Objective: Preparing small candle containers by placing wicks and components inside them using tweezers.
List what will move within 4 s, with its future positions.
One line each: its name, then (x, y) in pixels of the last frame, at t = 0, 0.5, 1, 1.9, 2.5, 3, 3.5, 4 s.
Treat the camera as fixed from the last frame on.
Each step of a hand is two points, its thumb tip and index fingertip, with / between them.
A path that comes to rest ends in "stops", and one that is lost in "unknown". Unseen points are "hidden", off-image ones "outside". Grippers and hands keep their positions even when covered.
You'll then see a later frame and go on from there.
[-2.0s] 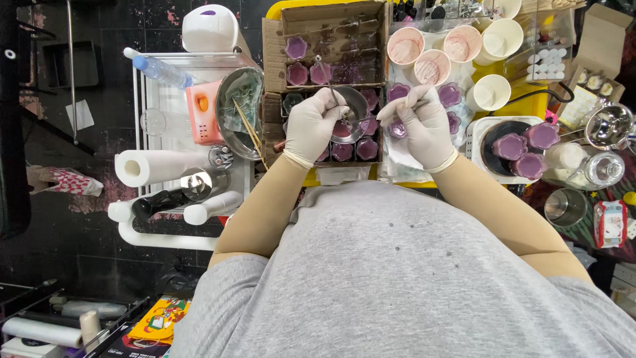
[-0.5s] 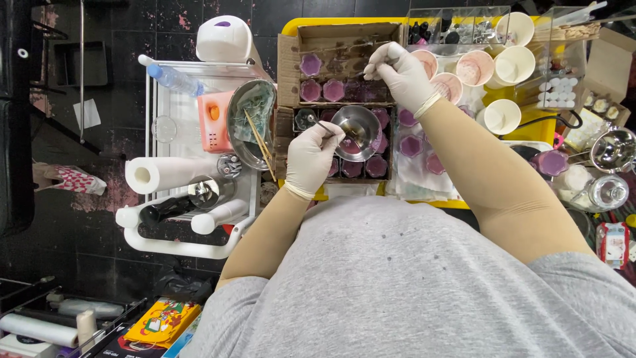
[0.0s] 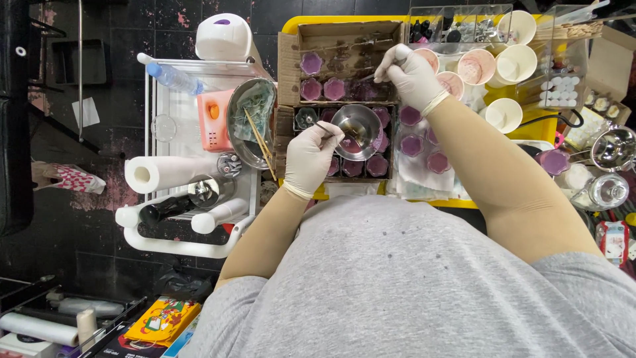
thin metal stirring spoon with ball end: (330, 131) (331, 130) (328, 130) (329, 128) (316, 120) (327, 121) (331, 123) (334, 135)
metal tweezers: (378, 74) (372, 69) (399, 65) (392, 59) (419, 119) (404, 140) (413, 139) (414, 101)
right hand: (389, 67)/(384, 66) (383, 63)/(378, 61) (408, 58)/(403, 56) (405, 38)/(399, 32) (427, 111)/(422, 104) (409, 138)/(401, 132) (425, 131)/(419, 126) (429, 87)/(423, 86)

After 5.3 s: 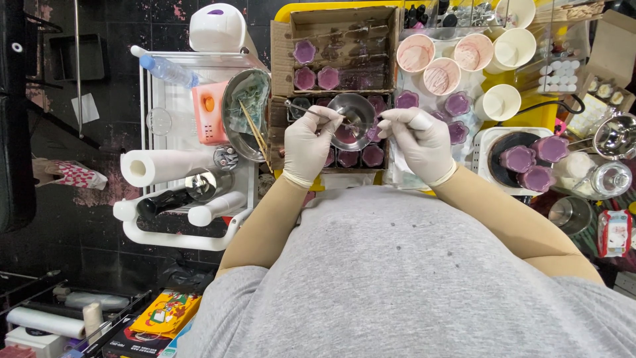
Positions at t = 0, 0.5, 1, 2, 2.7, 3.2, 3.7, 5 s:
thin metal stirring spoon with ball end: (316, 113) (320, 112) (320, 114) (327, 118) (323, 134) stops
metal tweezers: (389, 124) (396, 124) (394, 115) (409, 104) (363, 59) (397, 56) (392, 65) (395, 60)
left hand: (339, 121)/(339, 118) (338, 118)/(337, 117) (342, 122)/(339, 119) (344, 122)/(344, 120) (338, 134)/(335, 128) stops
right hand: (394, 123)/(384, 117) (407, 123)/(398, 118) (402, 108)/(393, 100) (421, 95)/(410, 89) (368, 50)/(361, 47) (406, 45)/(399, 42) (395, 59)/(388, 57) (397, 61)/(388, 65)

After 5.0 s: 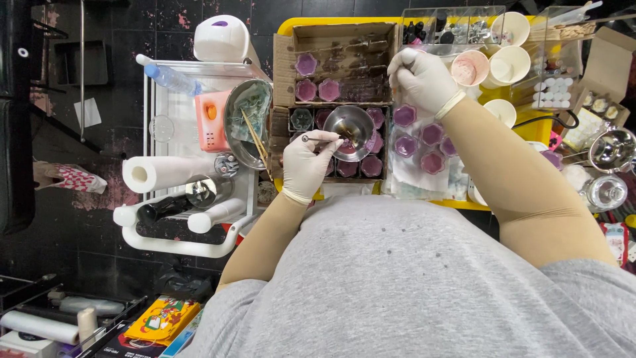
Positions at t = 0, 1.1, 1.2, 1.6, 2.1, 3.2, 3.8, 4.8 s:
thin metal stirring spoon with ball end: (325, 140) (326, 139) (327, 140) (326, 139) (327, 139) (313, 125) (319, 120) (326, 119)
metal tweezers: (397, 71) (389, 66) (388, 68) (390, 60) (371, 64) (421, 101) (390, 129) (393, 157)
left hand: (340, 142)/(338, 137) (342, 142)/(340, 138) (342, 142)/(340, 138) (342, 141)/(340, 137) (343, 142)/(341, 138) (337, 133)/(335, 127) (344, 126)/(340, 124) (345, 124)/(339, 124)
right hand: (399, 72)/(391, 76) (384, 67)/(378, 63) (380, 68)/(376, 64) (385, 55)/(380, 51) (370, 70)/(355, 55) (437, 84)/(430, 72) (393, 129)/(386, 124) (393, 158)/(384, 154)

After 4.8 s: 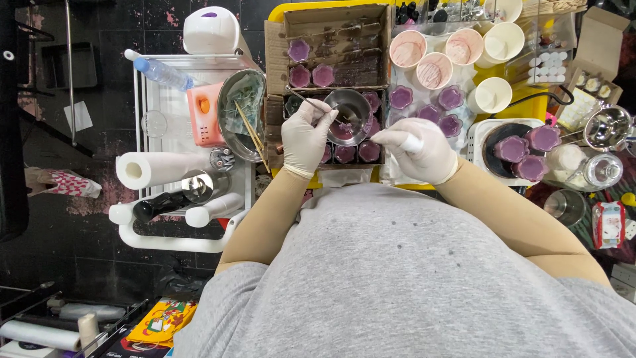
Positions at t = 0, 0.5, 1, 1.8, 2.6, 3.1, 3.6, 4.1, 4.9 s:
thin metal stirring spoon with ball end: (316, 107) (319, 116) (319, 117) (324, 114) (315, 121) (319, 127) (316, 121) (311, 120) (310, 120)
metal tweezers: (386, 142) (383, 124) (375, 132) (392, 115) (374, 132) (375, 121) (382, 126) (386, 114) (375, 111)
left hand: (336, 112)/(330, 112) (336, 119)/(335, 116) (333, 118)/(331, 116) (342, 116)/(339, 115) (336, 121)/(333, 119) (342, 125)/(340, 123) (332, 117)/(330, 117) (333, 119)/(328, 117) (329, 122)/(326, 120)
right hand: (386, 143)/(376, 140) (388, 125)/(379, 118) (380, 131)/(367, 128) (401, 103)/(394, 92) (376, 136)/(367, 124) (384, 115)/(377, 101) (389, 119)/(381, 105) (392, 116)/(389, 97) (395, 109)/(388, 95)

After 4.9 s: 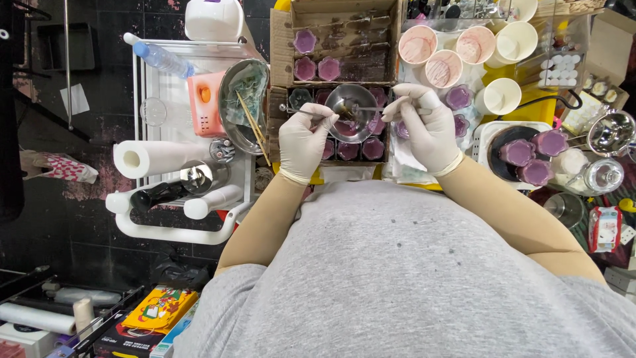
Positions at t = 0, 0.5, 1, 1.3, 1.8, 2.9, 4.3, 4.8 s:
thin metal stirring spoon with ball end: (316, 114) (312, 110) (312, 107) (312, 106) (315, 108) (303, 106) (316, 110) (319, 131)
metal tweezers: (383, 108) (395, 108) (386, 122) (384, 124) (385, 122) (391, 133) (394, 122) (379, 53)
right hand: (404, 106)/(397, 92) (419, 100)/(416, 83) (410, 115)/(404, 104) (399, 119)/(392, 113) (397, 122)/(388, 117) (395, 129)/(382, 124) (401, 120)/(392, 106) (387, 44)/(379, 28)

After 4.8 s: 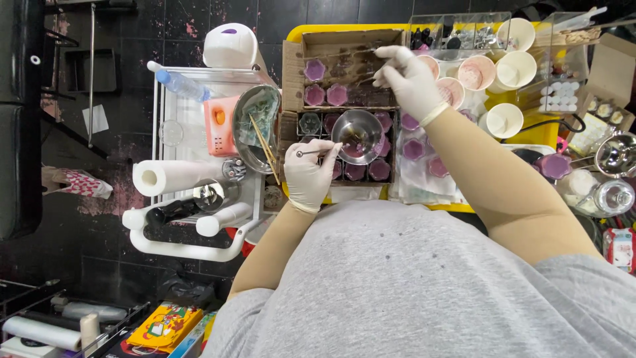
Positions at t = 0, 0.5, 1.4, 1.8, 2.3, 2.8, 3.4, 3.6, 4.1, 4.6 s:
metal tweezers: (378, 77) (379, 79) (371, 74) (368, 73) (372, 72) (379, 72) (384, 72) (404, 75) (398, 89) (396, 100)
right hand: (385, 69)/(378, 54) (386, 69)/(378, 61) (377, 69)/(372, 60) (374, 68)/(368, 61) (377, 68)/(372, 62) (385, 66)/(379, 60) (391, 67)/(384, 61) (408, 68)/(400, 62) (393, 86)/(386, 83) (390, 96)/(383, 93)

